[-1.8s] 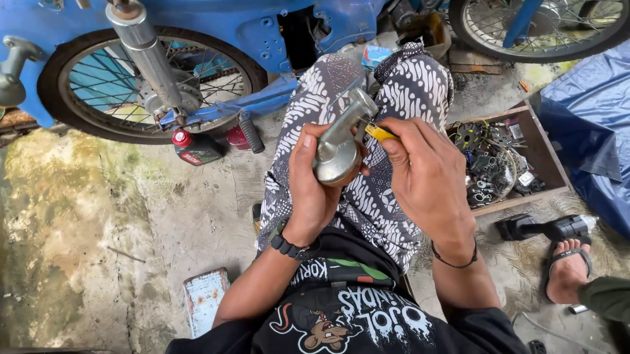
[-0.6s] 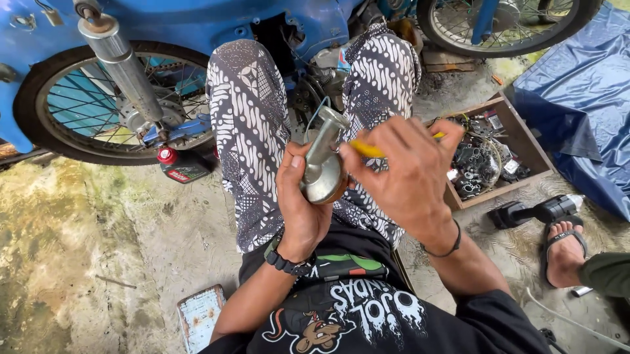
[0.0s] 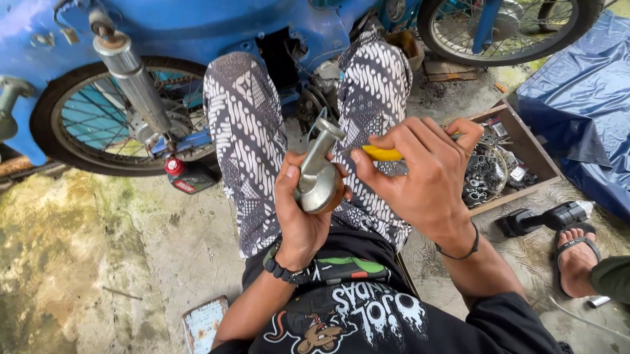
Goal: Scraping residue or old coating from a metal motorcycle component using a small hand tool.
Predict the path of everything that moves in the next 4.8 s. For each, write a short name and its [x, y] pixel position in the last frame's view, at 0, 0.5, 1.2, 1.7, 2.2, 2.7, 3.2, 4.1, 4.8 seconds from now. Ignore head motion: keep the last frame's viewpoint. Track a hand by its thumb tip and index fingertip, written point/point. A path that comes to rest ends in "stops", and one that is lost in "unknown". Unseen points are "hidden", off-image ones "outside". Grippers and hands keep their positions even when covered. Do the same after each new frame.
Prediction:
metal turn signal with amber lens: [321, 175] [330, 180] [330, 177] [320, 161] [316, 151] [318, 157] [272, 202] [304, 178] [314, 186]
yellow utility knife: [384, 153] [381, 152] [367, 142] [397, 135] [391, 136] [392, 139] [397, 146] [398, 164] [403, 179]
left hand: [293, 168]/[309, 163] [300, 170]/[322, 169] [304, 160]/[326, 152] [299, 146]/[331, 138] [302, 141]/[318, 122] [296, 145]/[315, 128] [244, 209]/[263, 194] [283, 160]/[303, 151] [301, 167]/[315, 164]
right hand: [351, 146]/[378, 152] [348, 143]/[377, 151] [337, 135]/[364, 142] [366, 128]/[390, 128] [371, 133]/[379, 126] [370, 134]/[379, 128] [379, 145]/[386, 137] [355, 174]/[365, 104] [358, 166]/[366, 163]

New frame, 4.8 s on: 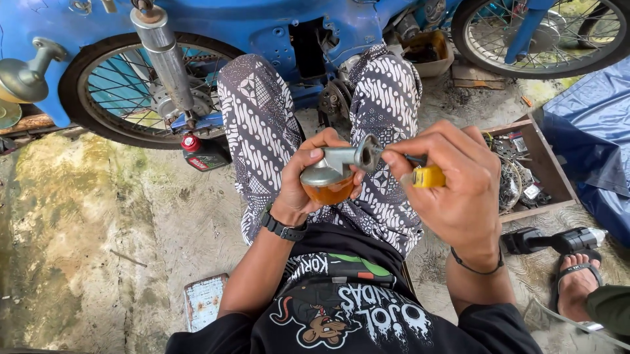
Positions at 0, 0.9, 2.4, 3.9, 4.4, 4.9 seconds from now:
metal turn signal with amber lens: [333, 173] [328, 150] [334, 154] stops
yellow utility knife: [427, 176] [398, 154] [379, 141] [392, 130] [385, 136] [388, 133]
left hand: [322, 152]/[337, 151] [299, 143]/[317, 127] [315, 156]/[320, 147] [316, 157]/[321, 148] stops
right hand: [383, 157]/[392, 155] [369, 155]/[391, 140] [353, 141]/[361, 155] [364, 133]/[373, 137] [355, 138]/[364, 143] [359, 133]/[373, 142]

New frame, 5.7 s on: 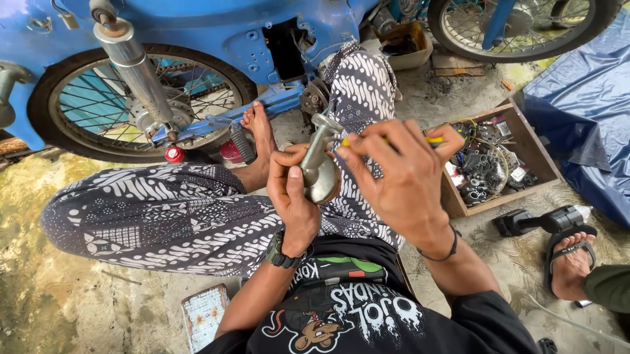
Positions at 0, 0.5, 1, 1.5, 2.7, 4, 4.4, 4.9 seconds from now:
metal turn signal with amber lens: [319, 165] [318, 166] [319, 168] [311, 170] [301, 169] [301, 164] [308, 163] [299, 150]
yellow utility knife: [379, 142] [376, 141] [382, 139] [369, 154] [443, 159] [426, 187] [418, 179] [388, 182]
screwdriver with yellow-green and black handle: hidden hidden [445, 189] [445, 189] hidden [411, 164] [413, 117] [339, 161]
left hand: [296, 168]/[305, 161] [294, 169]/[304, 161] [295, 171]/[305, 163] [290, 174]/[293, 168] [280, 159]/[289, 144] [282, 146]/[293, 144] [300, 147]/[315, 141] [301, 133]/[319, 144]
right hand: [337, 148]/[349, 152] [336, 141]/[357, 150] [331, 142]/[351, 152] [322, 155]/[341, 167] [431, 158]/[440, 160] [414, 183]/[414, 183] [419, 153]/[405, 141] [369, 183]/[356, 163]

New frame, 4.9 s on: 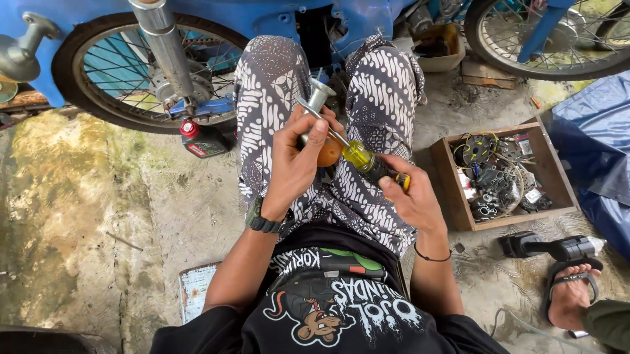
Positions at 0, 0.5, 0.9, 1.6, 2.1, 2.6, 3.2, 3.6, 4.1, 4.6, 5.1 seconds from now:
metal turn signal with amber lens: [322, 136] [302, 125] [315, 126] [311, 138] [305, 139] [264, 137] [244, 138] [217, 137] [233, 150] [254, 159] [272, 173]
yellow utility knife: [403, 181] [385, 185] [416, 184] [428, 218] [428, 222] [434, 213] [444, 199] [472, 170] [339, 196] [353, 158] [364, 148]
screwdriver with yellow-green and black handle: [356, 154] [337, 154] [365, 150] [422, 209] hidden hidden hidden hidden hidden hidden hidden
black fabric tool pouch: hidden hidden hidden hidden hidden hidden [430, 196] [424, 126] [294, 187] [303, 183] [321, 178]
left hand: [326, 119]/[343, 132] [297, 111]/[317, 126] [299, 102]/[321, 104] [298, 123]/[297, 97] [289, 125]/[289, 103] [244, 124]/[242, 107] [222, 126]/[220, 111] [192, 124]/[190, 112] [209, 135]/[220, 121] [249, 162]/[262, 140] [276, 180]/[293, 162]
right hand: [383, 179]/[373, 158] [368, 180]/[352, 169] [394, 171]/[383, 156] [419, 212]/[423, 214] [418, 218]/[427, 223] [407, 216]/[423, 211] [429, 196]/[439, 205] [447, 155]/[465, 173] [337, 188]/[333, 184] [331, 164]/[338, 160] [341, 152]/[347, 145]

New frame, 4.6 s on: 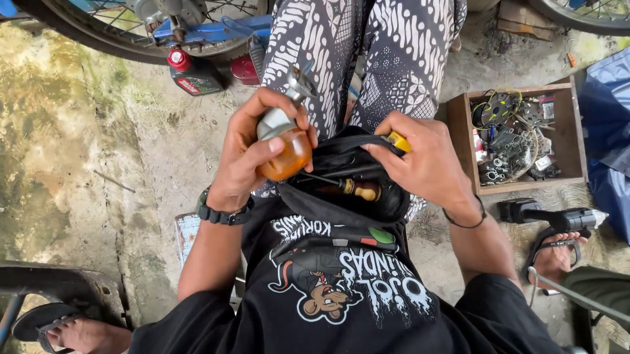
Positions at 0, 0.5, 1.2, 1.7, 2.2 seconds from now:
metal turn signal with amber lens: [285, 140] [309, 164] [306, 149] [298, 144] [301, 141]
yellow utility knife: [399, 142] [416, 133] [351, 182] [392, 178] [420, 182]
black fabric tool pouch: [345, 177] [369, 175] [372, 159] [365, 165] [365, 165]
screwdriver with brown and cream handle: [352, 188] [352, 188] [361, 175] [366, 166] [399, 181]
left hand: [280, 146]/[294, 114] [317, 176]/[335, 150] [306, 150]/[315, 125] [294, 141]/[307, 123] [266, 119]/[310, 118]
right hand: [370, 145]/[379, 142] [385, 133]/[395, 125] [355, 181]/[348, 162] [384, 176]/[379, 168] [385, 179]/[378, 182]

